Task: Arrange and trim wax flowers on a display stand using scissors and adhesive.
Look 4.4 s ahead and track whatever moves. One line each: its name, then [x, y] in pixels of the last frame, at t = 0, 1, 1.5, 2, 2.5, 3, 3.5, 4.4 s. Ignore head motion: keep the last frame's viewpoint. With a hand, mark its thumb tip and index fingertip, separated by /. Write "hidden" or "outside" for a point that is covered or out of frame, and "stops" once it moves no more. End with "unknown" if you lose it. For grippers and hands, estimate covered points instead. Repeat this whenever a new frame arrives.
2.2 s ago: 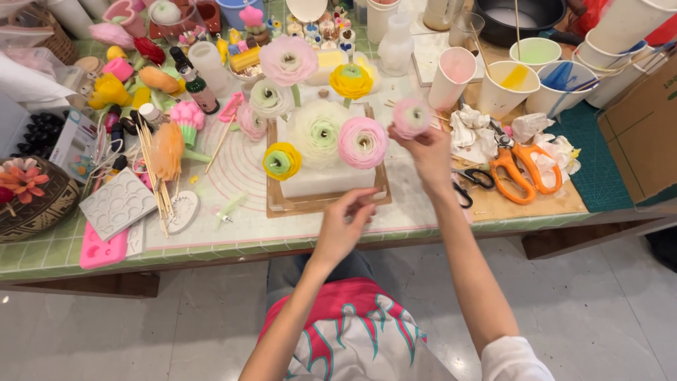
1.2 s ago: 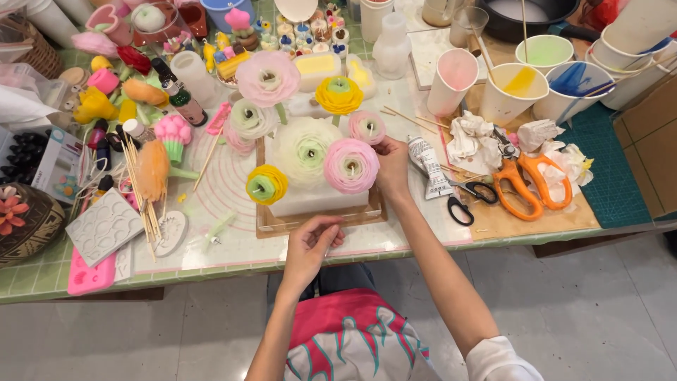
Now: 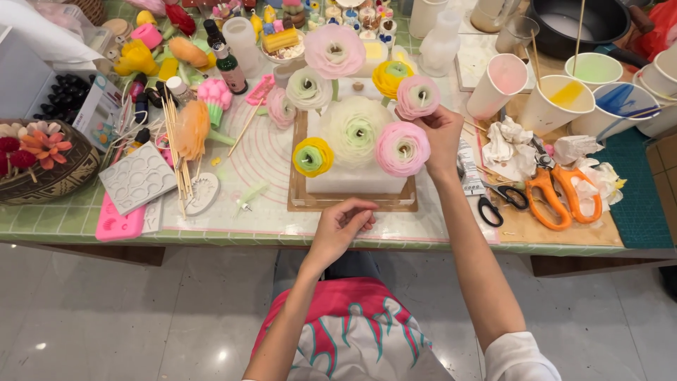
small pale pink wax flower: [418, 96] [434, 62] [372, 82] [370, 90] [369, 91] [368, 89] [372, 81] [475, 120]
right hand: [405, 112]/[405, 103] [423, 82]/[420, 76] [380, 98]/[375, 83] [382, 96]/[379, 91] [374, 102]/[368, 95] [376, 99]/[372, 95] [379, 92]/[375, 86] [449, 132]/[446, 132]

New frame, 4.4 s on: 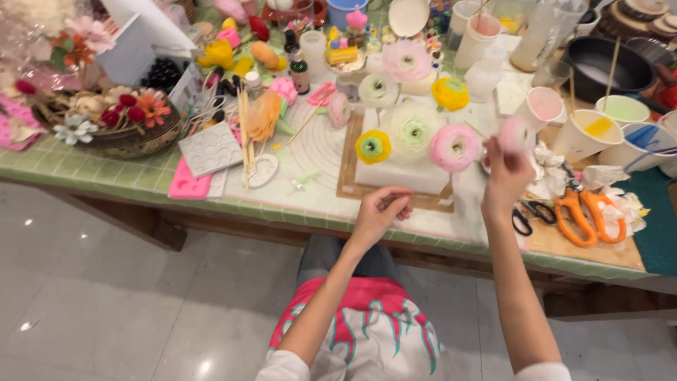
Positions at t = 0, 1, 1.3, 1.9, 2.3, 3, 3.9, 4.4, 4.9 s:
small pale pink wax flower: [515, 135] [447, 205] [447, 199] [445, 199] [443, 200] [448, 198] [454, 200] [451, 226] [453, 237]
left hand: [405, 200]/[412, 193] [429, 166]/[452, 133] [364, 129]/[388, 86] [396, 172]/[402, 133] [428, 215]/[433, 201] [435, 212]/[431, 207] [445, 220]/[448, 210] [458, 256]/[462, 203] [461, 253]/[451, 201]
right hand: [491, 143]/[488, 144] [435, 210]/[436, 201] [431, 206]/[431, 206] [428, 207]/[431, 202] [431, 212]/[432, 205] [435, 211]/[435, 204] [441, 209]/[443, 200] [448, 247]/[447, 231] [529, 231]/[541, 220]

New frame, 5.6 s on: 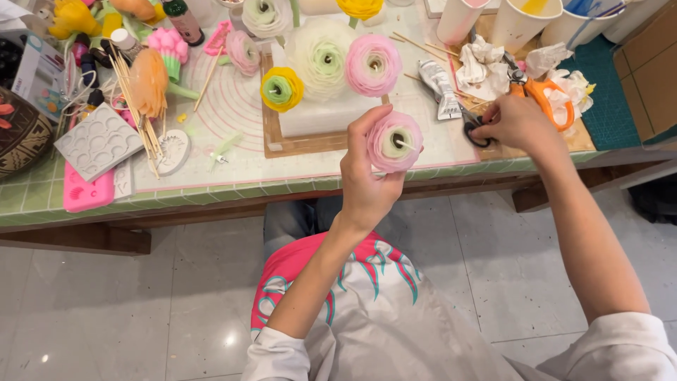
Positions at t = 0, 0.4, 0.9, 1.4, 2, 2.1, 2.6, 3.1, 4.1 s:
small pale pink wax flower: [394, 142] [406, 134] [421, 143] [433, 148] [434, 148] [435, 148] [437, 150] [440, 149] [445, 153]
black-handled scissors: [473, 123] [506, 86] [466, 181] [463, 180] [467, 178] [469, 179] [483, 178] [486, 179] [494, 168]
left hand: [414, 149]/[384, 109] [424, 140]/[392, 105] [438, 142]/[409, 120] [448, 150]/[425, 123] [451, 150]/[426, 125] [450, 151]/[427, 125] [451, 151]/[431, 124] [453, 153]/[434, 125] [459, 160]/[441, 122]
right hand: [477, 137]/[494, 125] [505, 112]/[519, 96] [439, 197]/[459, 192] [440, 192]/[466, 194] [448, 189]/[479, 198] [450, 189]/[483, 198] [469, 187]/[501, 198] [466, 191]/[502, 198] [480, 172]/[514, 181]

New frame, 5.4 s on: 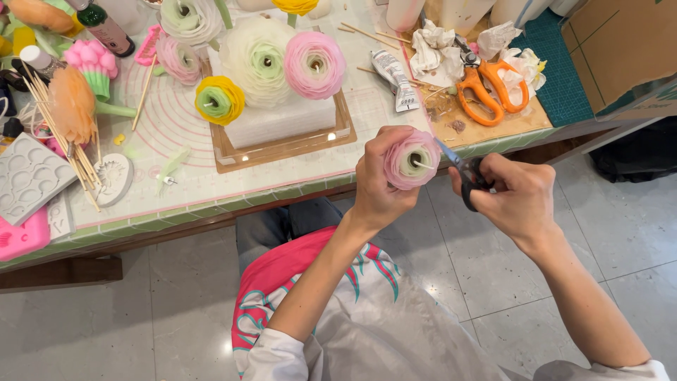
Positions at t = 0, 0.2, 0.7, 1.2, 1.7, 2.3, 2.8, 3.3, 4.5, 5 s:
small pale pink wax flower: [411, 160] [411, 158] [411, 159] [411, 162] [413, 160] [409, 159] [367, 186] [277, 193] [96, 117] outside
black-handled scissors: [463, 173] [468, 181] [461, 179] [461, 178] [460, 176] [472, 176] [423, 118] [407, 121] [403, 130] [403, 130]
left hand: [428, 163]/[403, 131] [429, 160]/[400, 128] [428, 160]/[405, 132] [428, 162]/[406, 136] [428, 163]/[407, 133] [418, 167]/[408, 132] [395, 214]/[369, 153] [315, 212]/[277, 166] [138, 129]/[96, 88] outside
right hand: [457, 171]/[489, 183] [456, 183]/[491, 193] [454, 187]/[488, 194] [453, 190]/[488, 194] [453, 182]/[486, 191] [460, 185]/[499, 193] [422, 137]/[441, 122] [417, 134]/[424, 110] [406, 66]/[419, 66] outside

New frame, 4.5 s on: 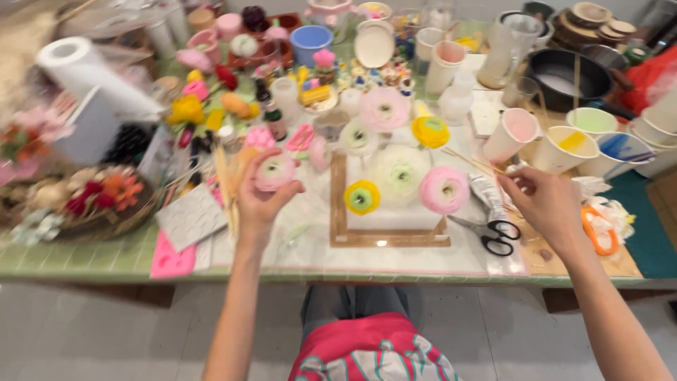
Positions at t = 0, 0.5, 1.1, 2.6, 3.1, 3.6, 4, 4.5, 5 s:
small pale pink wax flower: [274, 171] [306, 24] outside outside outside outside [460, 94] [442, 192] [415, 234]
left hand: [298, 186]/[280, 153] [330, 45]/[317, 4] outside outside outside outside [475, 133]/[475, 36] [432, 234]/[443, 220] [413, 261]/[423, 246]
right hand: [502, 180]/[511, 181] [639, 13]/[631, 19] [537, 50]/[538, 54] [503, 64]/[517, 68] [529, 64]/[535, 63] outside [450, 122]/[453, 108] [439, 219]/[433, 210] [415, 249]/[411, 244]

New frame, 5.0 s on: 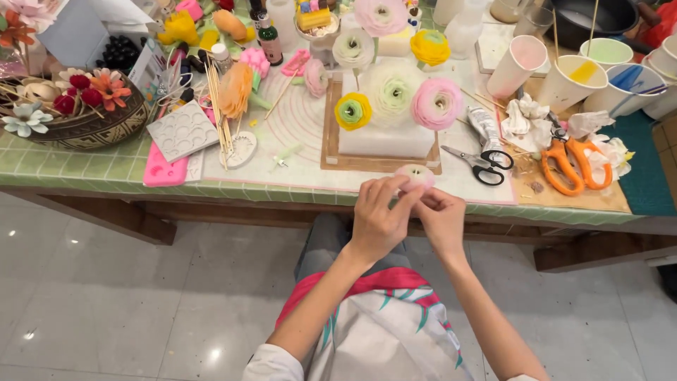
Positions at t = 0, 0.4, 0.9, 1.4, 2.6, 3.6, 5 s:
small pale pink wax flower: [414, 178] [403, 154] [389, 138] [426, 153] [477, 137] [470, 147] [433, 97]
left hand: [409, 204]/[422, 187] [395, 189]/[411, 172] [396, 156]/[372, 128] [389, 166]/[367, 137] [404, 129]/[409, 96] [402, 127]/[404, 94] [288, 160]/[288, 154]
right hand: [412, 197]/[408, 191] [398, 173]/[395, 162] [390, 151]/[388, 141] [421, 163]/[419, 158] [450, 142]/[451, 131] [445, 148]/[449, 131] [422, 111]/[422, 102]

